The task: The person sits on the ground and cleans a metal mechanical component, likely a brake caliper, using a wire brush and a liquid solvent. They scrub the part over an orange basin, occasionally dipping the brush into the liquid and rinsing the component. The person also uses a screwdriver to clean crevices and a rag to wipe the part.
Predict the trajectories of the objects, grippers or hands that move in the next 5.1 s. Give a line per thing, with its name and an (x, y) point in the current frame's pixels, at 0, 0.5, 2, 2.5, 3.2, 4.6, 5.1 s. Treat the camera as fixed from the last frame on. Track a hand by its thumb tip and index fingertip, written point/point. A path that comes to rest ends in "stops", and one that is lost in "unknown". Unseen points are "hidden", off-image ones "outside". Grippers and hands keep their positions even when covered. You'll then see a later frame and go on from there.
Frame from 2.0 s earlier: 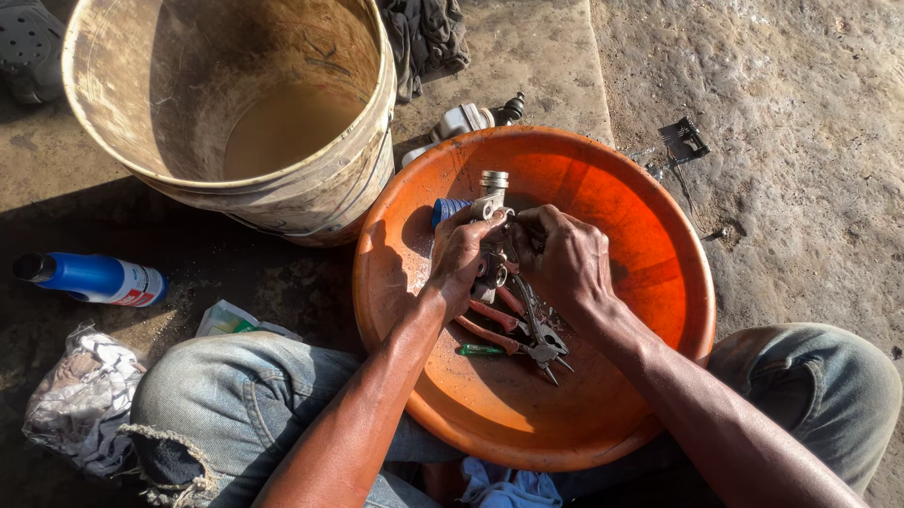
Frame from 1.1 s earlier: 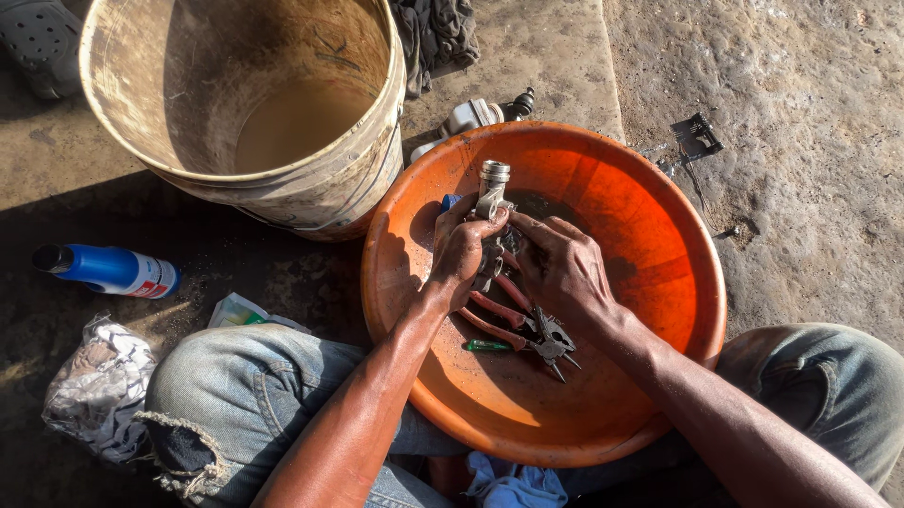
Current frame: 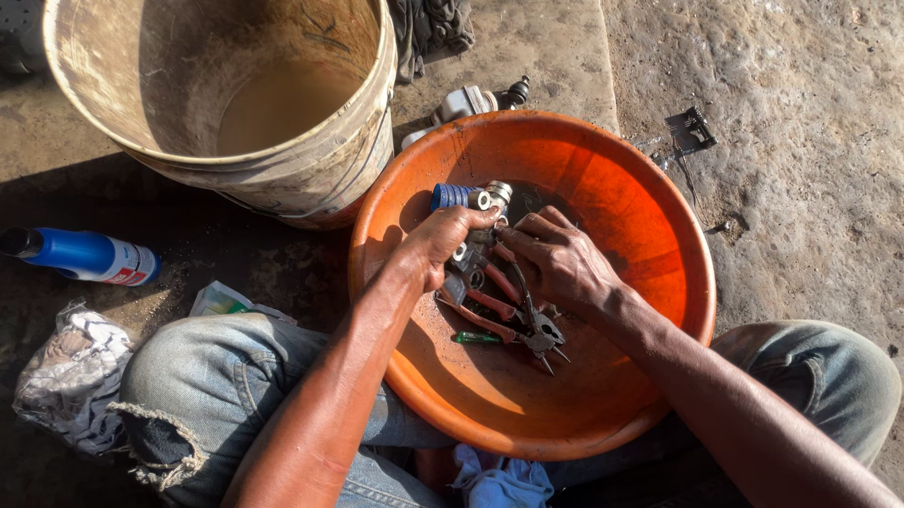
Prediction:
left hand: (492, 216)/(501, 233) (488, 226)/(504, 217) (504, 226)/(504, 233) (496, 227)/(501, 224) (491, 225)/(498, 225) (492, 203)/(505, 190) (498, 219)/(500, 174)
right hand: (513, 253)/(499, 233) (516, 248)/(510, 213) (517, 239)/(513, 255) (515, 227)/(515, 250) (513, 237)/(521, 251) (518, 225)/(524, 218) (513, 214)/(503, 229)

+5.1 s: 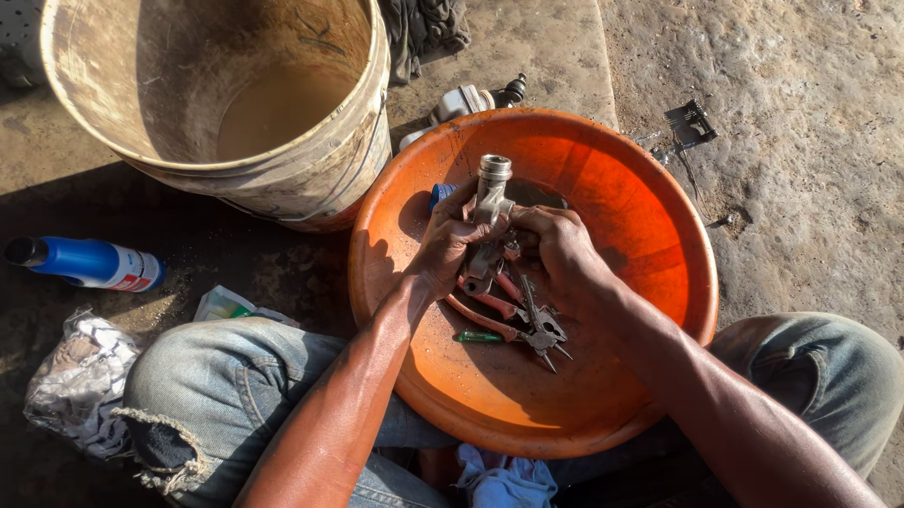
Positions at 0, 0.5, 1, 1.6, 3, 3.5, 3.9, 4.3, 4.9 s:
silver metal brake cylinder: (487, 222) (473, 237) (474, 219) (467, 232) (483, 231) (471, 242) (466, 233) (461, 211) (467, 214)
small wire scrubber: hidden hidden hidden (561, 217) hidden hidden (558, 206) (542, 230) hidden
left hand: (502, 218)/(503, 173) (491, 223)/(503, 216) (495, 216)/(498, 180) (464, 201)/(519, 183) (500, 223)/(504, 185) (487, 228)/(495, 227) (468, 205)/(487, 212) (446, 174)/(470, 190) (471, 188)/(482, 204)
right hand: (516, 213)/(507, 228) (507, 242)/(513, 229) (507, 216)/(517, 230) (565, 222)/(565, 218) (519, 219)/(518, 231) (504, 242)/(510, 239) (554, 216)/(554, 208) (538, 244)/(543, 235) (490, 276)/(492, 258)

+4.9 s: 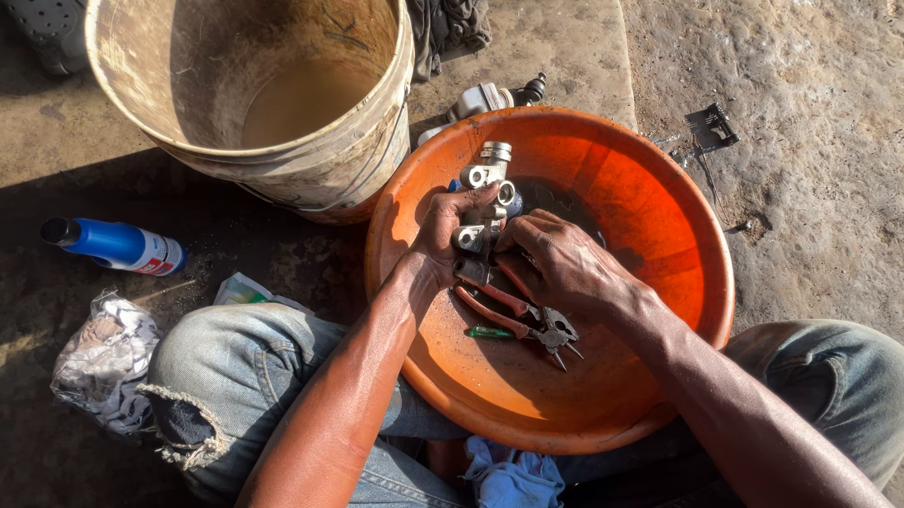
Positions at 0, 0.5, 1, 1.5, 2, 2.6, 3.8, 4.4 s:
silver metal brake cylinder: (484, 209) (480, 205) (473, 199) (481, 202) (474, 195) (470, 200) (489, 204) (503, 203)
left hand: (489, 183)/(499, 200) (483, 183)/(490, 185) (471, 176)/(486, 150) (482, 183)/(506, 166) (475, 182)/(490, 156) (470, 180)/(494, 165) (464, 180)/(502, 179) (481, 172)/(504, 189)
right hand: (506, 270)/(508, 252) (501, 258)/(515, 258) (507, 243)/(511, 251) (505, 256)/(506, 244) (493, 252)/(522, 247) (497, 267)/(491, 247) (573, 229)/(580, 225) (507, 247)/(509, 230)

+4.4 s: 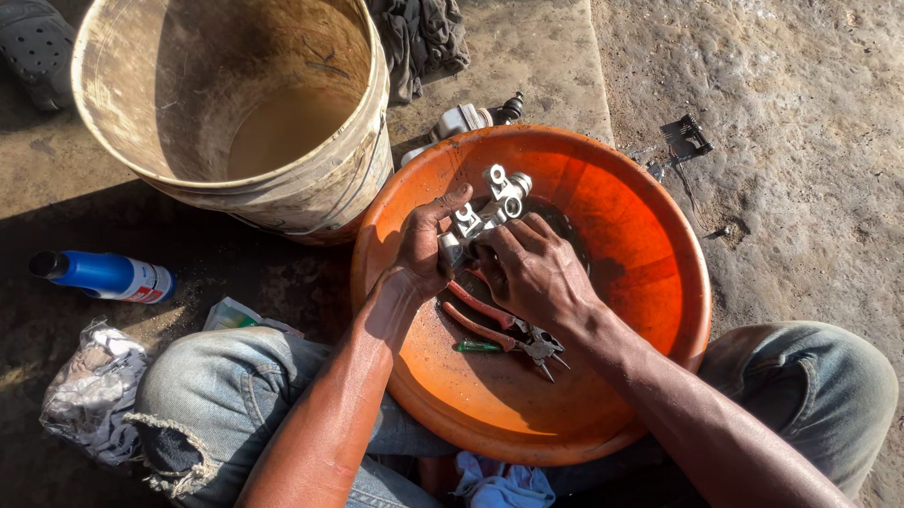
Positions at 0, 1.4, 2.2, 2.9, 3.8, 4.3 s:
left hand: (460, 186)/(484, 202) (463, 201)/(470, 198) (477, 216)/(479, 188) (476, 217)/(474, 193) (438, 202)/(481, 182) (462, 202)/(473, 205)
right hand: (486, 258)/(487, 243) (489, 244)/(499, 242) (485, 260)/(492, 258) (492, 246)/(501, 252) (557, 224)/(563, 212) (489, 260)/(484, 249)

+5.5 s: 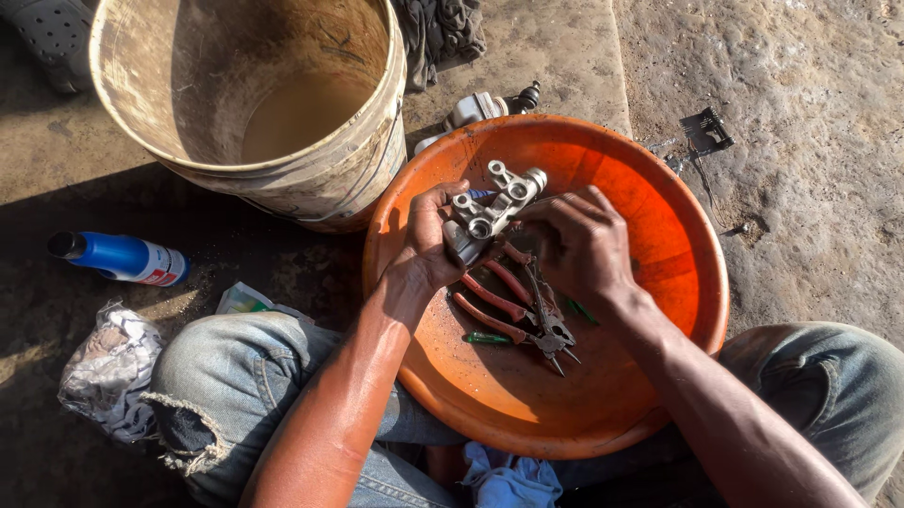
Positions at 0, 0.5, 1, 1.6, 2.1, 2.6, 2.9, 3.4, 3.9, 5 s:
silver metal brake cylinder: (493, 214) (478, 192) (479, 187) (472, 184) (477, 184) (482, 192) (495, 203) (501, 204) (498, 201) (515, 212)
small wire scrubber: (517, 223) hidden hidden (507, 230) (533, 224) (555, 219) (561, 231) hidden hidden (556, 204)
left hand: (460, 181)/(492, 192) (439, 181)/(497, 177) (437, 175)/(498, 167) (432, 177)/(489, 168) (438, 176)/(494, 163) (441, 179)/(499, 170) (458, 185)/(505, 187) (479, 197)/(488, 202) (482, 210)/(497, 190) (497, 226)/(518, 200)
right hand: (535, 223)/(522, 218) (501, 286)/(487, 278) (515, 266)/(501, 259) (524, 241)/(514, 227) (507, 245)/(495, 237) (563, 227)/(555, 214) (575, 253)/(568, 236) (507, 259)/(499, 244) (500, 244)/(513, 234) (543, 216)/(560, 209)

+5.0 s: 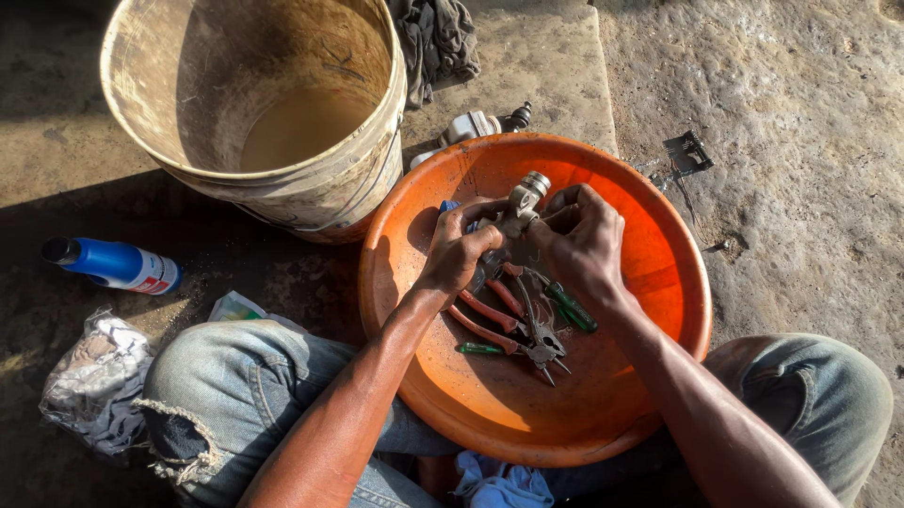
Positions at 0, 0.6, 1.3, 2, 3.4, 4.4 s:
silver metal brake cylinder: (511, 223) (490, 224) (488, 235) (481, 239) (499, 245) (493, 273)
small wire scrubber: (551, 216) (559, 216) (547, 228) (538, 237) (552, 218) (525, 242)
left hand: (494, 236)/(514, 211) (501, 251)/(499, 221) (502, 264)/(502, 223) (471, 265)/(495, 226) (511, 272)/(522, 230) (532, 281)/(536, 253)
right hand: (538, 227)/(555, 220) (566, 219)/(565, 210) (559, 242)/(555, 222) (540, 240)/(543, 239) (557, 230)/(549, 214) (532, 249)/(525, 232)

